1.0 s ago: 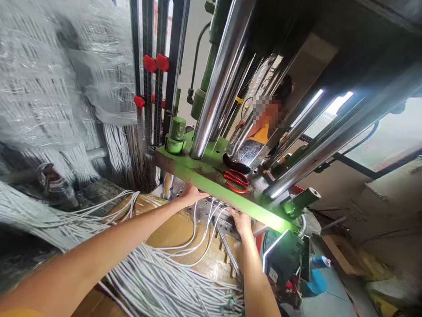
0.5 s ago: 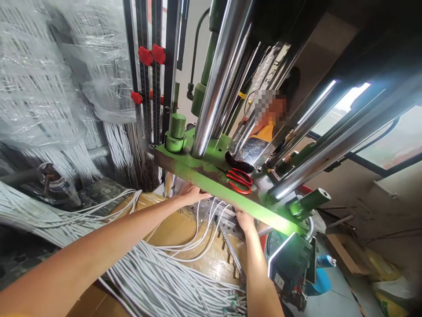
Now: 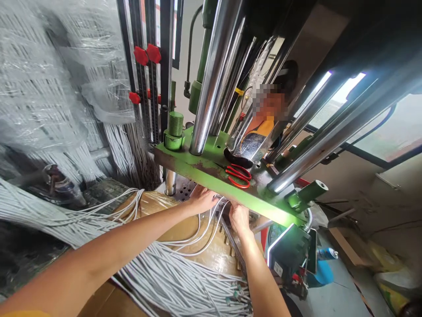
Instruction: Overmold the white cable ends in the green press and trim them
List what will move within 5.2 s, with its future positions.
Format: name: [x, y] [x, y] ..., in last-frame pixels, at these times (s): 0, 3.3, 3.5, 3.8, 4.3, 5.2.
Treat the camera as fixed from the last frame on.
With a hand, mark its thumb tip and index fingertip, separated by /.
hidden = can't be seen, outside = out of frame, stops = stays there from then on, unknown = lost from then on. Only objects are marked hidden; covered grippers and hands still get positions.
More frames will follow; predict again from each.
small bunch of white cables: hidden hidden hidden hidden [209, 263] [203, 283]

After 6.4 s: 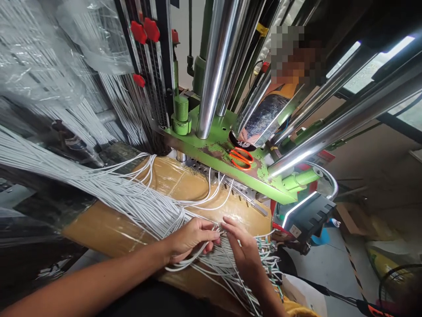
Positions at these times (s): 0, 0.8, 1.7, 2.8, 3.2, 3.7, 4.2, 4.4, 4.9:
metal fixture bar with brass pins: [250, 202] [231, 217] [236, 220] [237, 222] stops
small bunch of white cables: [204, 240] [209, 244] [214, 250] [214, 233] [215, 233] [211, 225] [206, 218] [211, 218] [212, 224]
left hand: [222, 235]/[220, 240] [218, 245]/[217, 253] [213, 251]/[225, 256] [221, 233]/[223, 237] [217, 230]/[227, 234] [223, 227]/[222, 229] [218, 211]/[214, 203] [222, 217]/[223, 211] [220, 215]/[226, 218]
right hand: [230, 233]/[221, 224] [233, 240]/[228, 228] [231, 245]/[230, 222] [224, 245]/[229, 224] [225, 245]/[228, 225] [225, 244]/[227, 228] [225, 244]/[226, 229] [225, 243]/[228, 226] [226, 243]/[230, 224]

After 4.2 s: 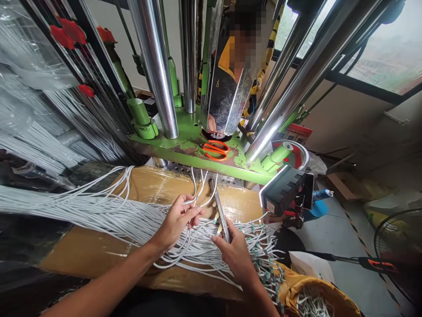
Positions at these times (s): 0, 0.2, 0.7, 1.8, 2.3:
metal fixture bar with brass pins: [221, 213] [221, 213] [222, 212] [231, 216] [232, 217]
small bunch of white cables: [191, 216] [195, 214] [200, 220] [196, 212] [207, 219]
left hand: [201, 206]/[198, 199] [206, 211]/[207, 205] [207, 210]/[213, 211] [210, 194]/[208, 189] [218, 203]/[223, 208]
right hand: [214, 236]/[215, 222] [214, 236]/[217, 219] [214, 235]/[219, 216] [226, 241]/[233, 222] [226, 241]/[232, 222]

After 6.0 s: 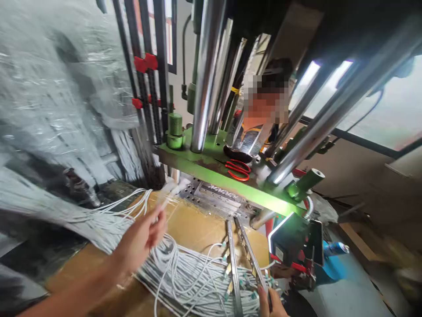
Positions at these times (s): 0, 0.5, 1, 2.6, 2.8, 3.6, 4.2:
metal fixture bar with brass pins: [234, 266] [234, 266] [239, 259] [224, 199] [225, 199] hidden hidden
metal fixture bar with brass pins: [251, 255] [247, 254] [242, 252] stops
small bunch of white cables: [206, 264] [206, 264] [211, 259] [213, 217] [213, 217] stops

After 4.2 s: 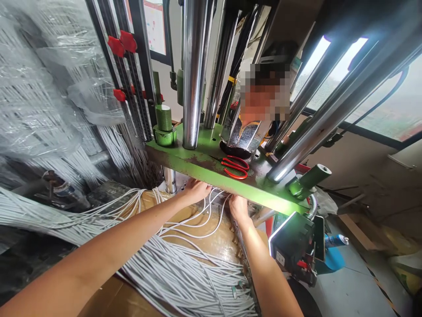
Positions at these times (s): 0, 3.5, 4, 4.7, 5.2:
left hand: [209, 186]/[210, 186] [85, 305]/[80, 307] [177, 264]/[186, 265] [192, 251]/[197, 253] [195, 256]/[195, 256]

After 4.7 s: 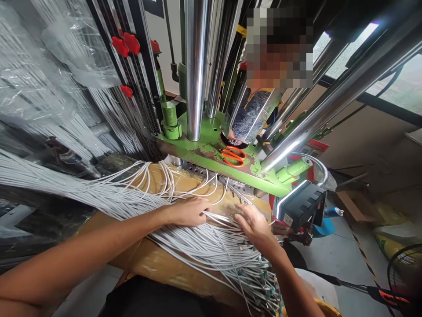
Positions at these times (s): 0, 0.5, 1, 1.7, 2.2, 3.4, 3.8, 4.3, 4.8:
metal fixture bar with brass pins: [243, 199] [243, 199] [243, 199] [243, 199] [243, 197] [232, 214] stops
small bunch of white cables: [216, 217] [210, 215] [206, 263] [204, 253] [207, 231] [211, 242] [213, 242] [208, 221] [211, 228]
right hand: [239, 216]/[235, 207] [221, 228]/[216, 221] [222, 266]/[221, 267] [224, 246]/[225, 248] [244, 214]/[240, 201] [230, 236]/[228, 217] [229, 237]/[231, 215] [223, 237]/[229, 218] [224, 237]/[229, 217]

